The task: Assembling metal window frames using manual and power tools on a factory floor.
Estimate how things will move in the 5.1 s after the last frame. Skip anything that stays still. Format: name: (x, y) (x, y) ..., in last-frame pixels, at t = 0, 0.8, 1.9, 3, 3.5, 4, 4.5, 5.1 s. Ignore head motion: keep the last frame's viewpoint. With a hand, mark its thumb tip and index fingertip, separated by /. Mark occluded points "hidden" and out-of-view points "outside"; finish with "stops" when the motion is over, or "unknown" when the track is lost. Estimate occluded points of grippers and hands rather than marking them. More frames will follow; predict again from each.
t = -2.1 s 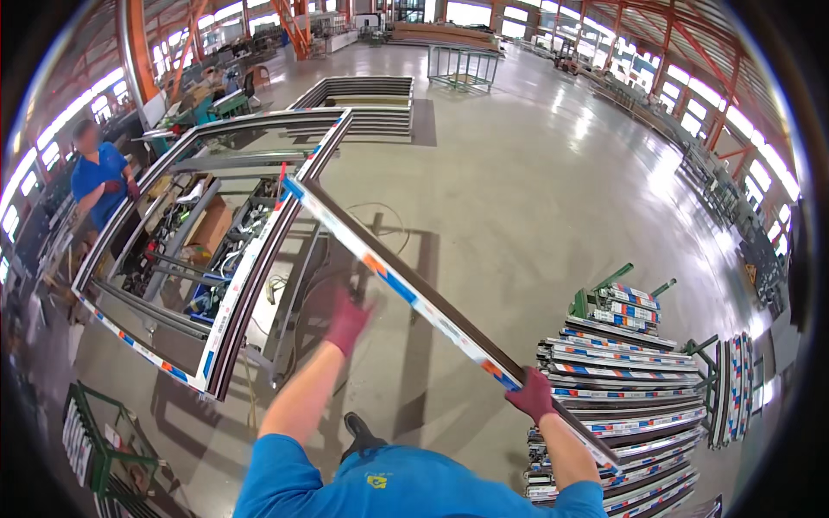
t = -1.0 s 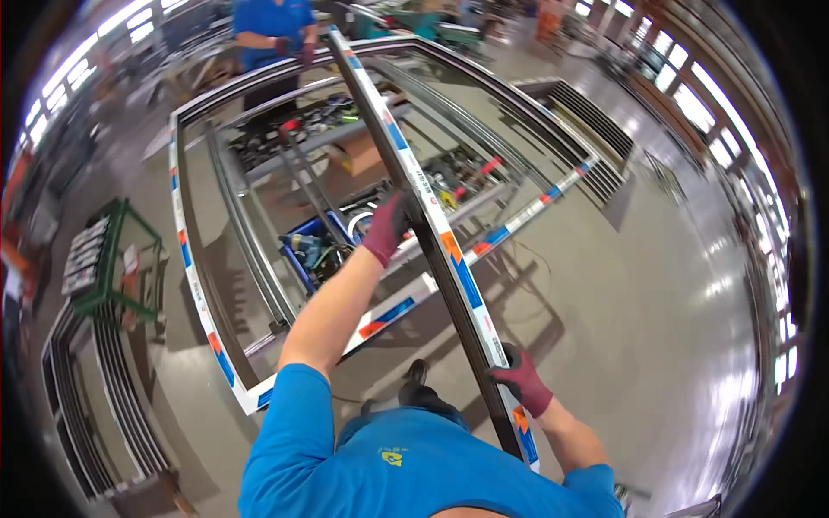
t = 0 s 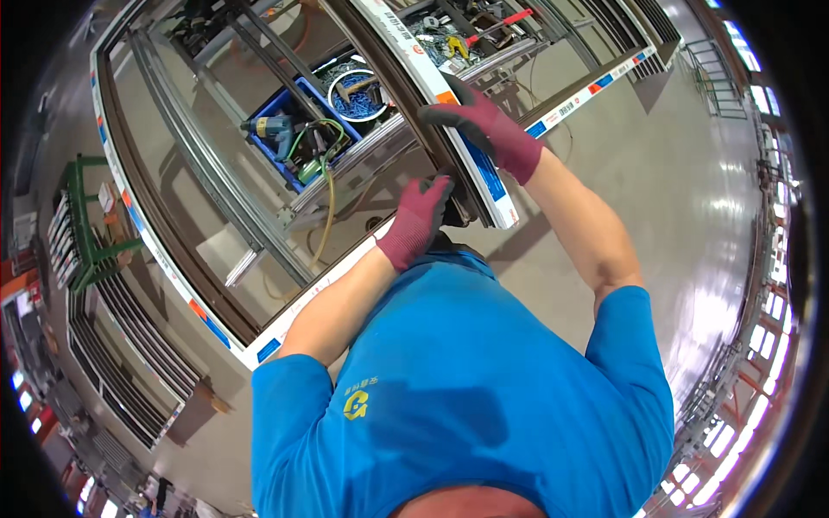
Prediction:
brown metal profile bar with printed white film: (395, 54) (406, 47) (401, 54) (382, 75) (386, 63) (351, 69) (362, 67) (335, 81)
left hand: (451, 206)/(447, 189) (488, 223)/(474, 215) (452, 152)/(456, 153) (449, 162)/(444, 161) (446, 134)/(439, 143) (407, 140)/(400, 145) (408, 158)/(405, 163) (336, 129)/(318, 124)
right hand: (426, 110)/(419, 80) (425, 83)/(421, 61) (531, 194)/(534, 184) (485, 194)/(475, 177) (471, 156)/(475, 153) (501, 227)/(502, 230) (524, 268)/(527, 279) (545, 252)/(542, 257)

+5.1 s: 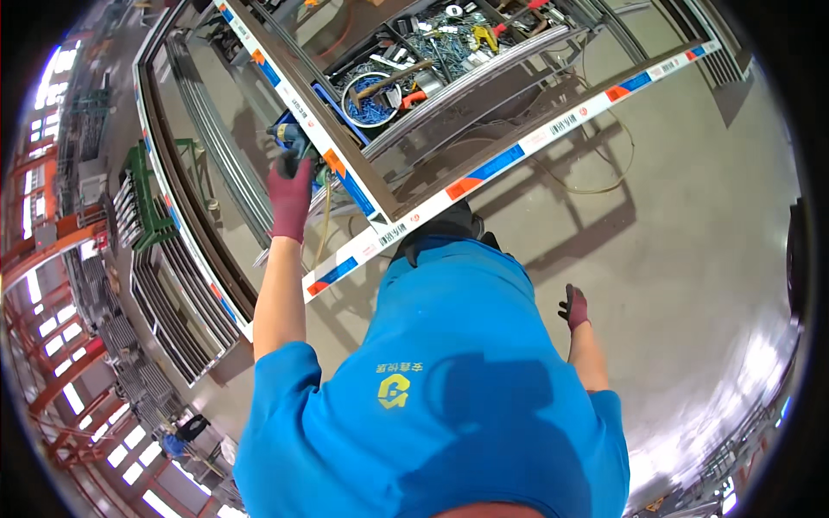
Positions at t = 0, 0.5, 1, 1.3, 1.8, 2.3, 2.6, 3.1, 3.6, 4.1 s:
pneumatic screwdriver with yellow hose: (333, 151) (333, 151) (333, 151) (333, 151) (333, 151) (333, 151) (333, 151) (329, 172) (427, 191) (495, 168)
green air hose: (332, 134) (332, 134) (332, 134) (332, 134) (314, 148) (322, 225) (295, 194) stops
left hand: (307, 159)/(298, 152) (442, 77)/(425, 72) (543, 72)/(530, 61) (334, 100)/(314, 87) (337, 174)/(329, 175) (308, 226)/(303, 232) (340, 186)/(332, 189) (338, 185)/(332, 190) (416, 216)/(422, 190) (377, 124)/(371, 123)
right hand: (570, 284)/(568, 287) (558, 246)/(556, 248) (545, 259)/(545, 265) (561, 214)/(558, 220) (552, 240)/(552, 245) (538, 253)/(540, 249) (521, 244)/(521, 241) (480, 226)/(474, 225) (544, 311)/(532, 301) (491, 184)/(493, 187)

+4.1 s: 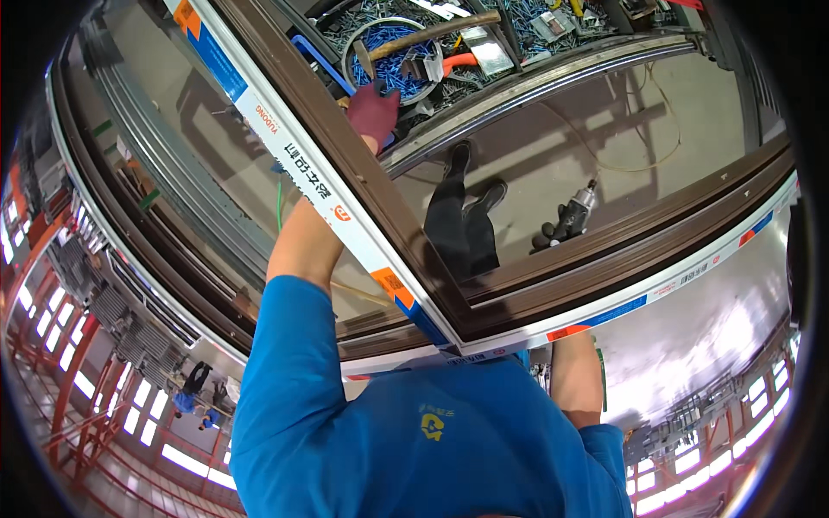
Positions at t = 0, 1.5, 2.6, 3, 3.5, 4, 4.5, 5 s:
pneumatic screwdriver with yellow hose: (574, 216) hidden (636, 435) (507, 433) (471, 430) (501, 417) (494, 385) (484, 368)
blue screw: hidden hidden hidden (429, 442) (400, 425) (490, 387) (473, 350) (464, 355)
left hand: (396, 93)/(383, 87) (398, 89)/(396, 88) (379, 381)/(379, 366) (423, 445)/(435, 439) (398, 431)/(412, 418) (429, 404)/(440, 397) (497, 281)/(460, 224) (480, 259)/(449, 215)
right hand: (566, 240)/(560, 230) (584, 277)/(570, 258) (610, 455)/(632, 415) (508, 450)/(522, 423) (475, 448)/(489, 423) (483, 430)/(517, 411) (488, 399)/(515, 380) (476, 384)/(506, 360)

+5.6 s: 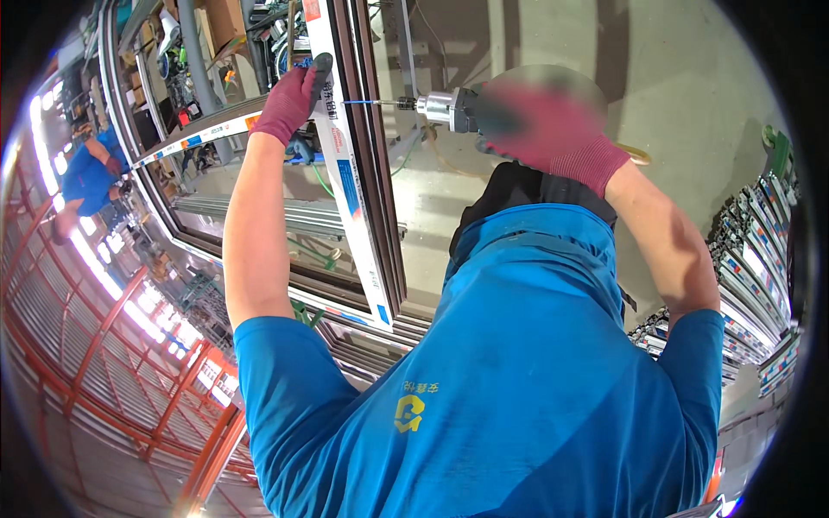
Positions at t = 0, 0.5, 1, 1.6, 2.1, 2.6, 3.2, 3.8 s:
pneumatic screwdriver with yellow hose: (460, 110) (449, 106) (438, 96) (426, 94) (465, 126) (471, 144) (487, 118) (484, 115)
blue screw: hidden hidden hidden hidden hidden (361, 130) (398, 101) (378, 104)
left hand: (310, 76)/(308, 74) (314, 70)/(310, 75) (319, 66)/(316, 76) (327, 63)/(319, 79) (295, 132)/(285, 111) (354, 133)/(337, 117) (396, 101)/(385, 86) (371, 110)/(365, 92)
right hand: (496, 143)/(487, 86) (483, 137)/(475, 79) (474, 125)/(459, 69) (459, 126)/(441, 67) (510, 170)/(492, 93) (505, 195)/(489, 121) (512, 154)/(504, 91) (511, 148)/(501, 84)

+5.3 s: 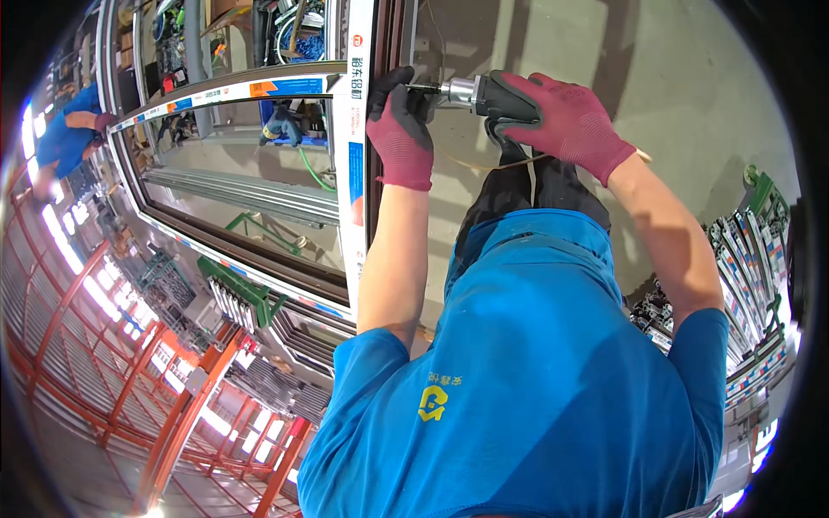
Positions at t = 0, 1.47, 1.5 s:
pneumatic screwdriver with yellow hose: (487, 96) (471, 96) (468, 95)
left hand: (399, 88)/(405, 73) (310, 62)/(315, 61) (311, 61)/(316, 60)
right hand: (514, 128)/(505, 72) (489, 130)/(486, 76) (489, 128)/(487, 74)

